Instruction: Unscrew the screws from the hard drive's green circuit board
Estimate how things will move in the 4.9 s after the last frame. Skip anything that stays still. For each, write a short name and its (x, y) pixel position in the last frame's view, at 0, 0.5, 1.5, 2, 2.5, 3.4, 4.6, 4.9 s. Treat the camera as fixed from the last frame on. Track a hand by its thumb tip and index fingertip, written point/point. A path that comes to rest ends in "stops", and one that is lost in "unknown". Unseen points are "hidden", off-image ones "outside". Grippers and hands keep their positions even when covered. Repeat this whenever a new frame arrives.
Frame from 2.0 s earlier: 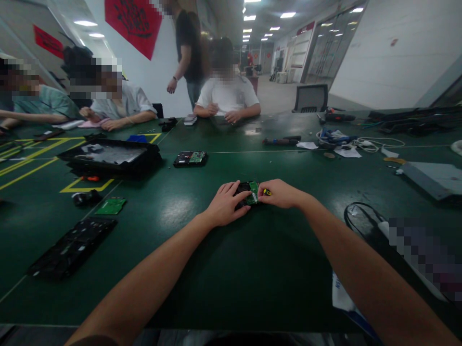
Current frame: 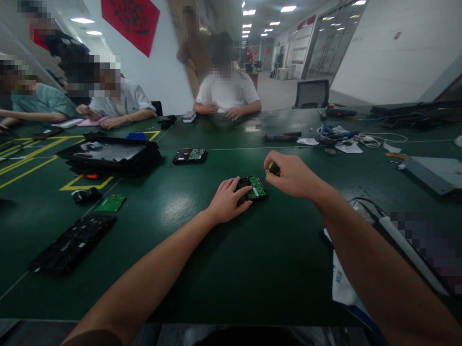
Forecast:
small yellow and black screwdriver: (273, 168) (273, 168) (272, 170) (270, 171) (260, 172) (263, 173) (266, 170) (275, 173)
right hand: (270, 173)/(266, 169) (270, 174)/(267, 169) (268, 174)/(264, 168) (265, 172)/(261, 168) (258, 163)/(254, 170) (261, 161)/(258, 168) (264, 157)/(258, 162) (268, 161)/(271, 166)

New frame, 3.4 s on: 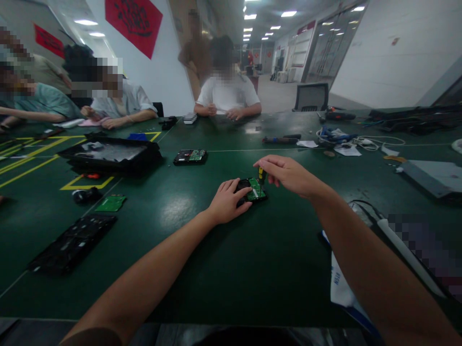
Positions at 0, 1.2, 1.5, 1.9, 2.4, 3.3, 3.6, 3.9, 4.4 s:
small yellow and black screwdriver: (261, 175) (265, 171) (274, 175) (265, 174) (264, 175) (269, 172) (269, 174) stops
right hand: (260, 163)/(257, 169) (263, 159)/(257, 164) (266, 163)/(269, 167) (263, 164)/(259, 169) (263, 160)/(257, 168) (263, 158)/(260, 169) (266, 166)/(265, 171) stops

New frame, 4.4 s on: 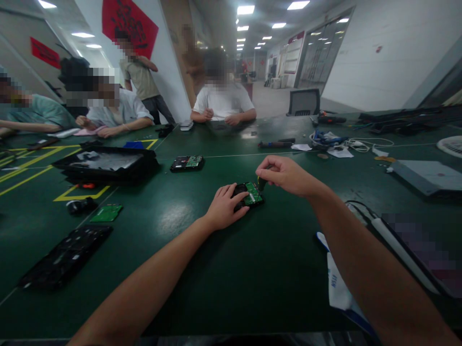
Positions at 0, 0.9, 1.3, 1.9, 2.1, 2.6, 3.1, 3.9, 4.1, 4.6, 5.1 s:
small yellow and black screwdriver: (261, 181) (264, 178) (264, 178) (263, 177) (264, 178) (262, 179) (261, 174) (261, 170) stops
right hand: (255, 172)/(259, 174) (258, 164)/(257, 171) (259, 168)/(261, 171) (258, 167)/(261, 169) (257, 165)/(259, 171) (256, 168)/(263, 168) (259, 169)/(262, 165) (258, 170)/(258, 162) stops

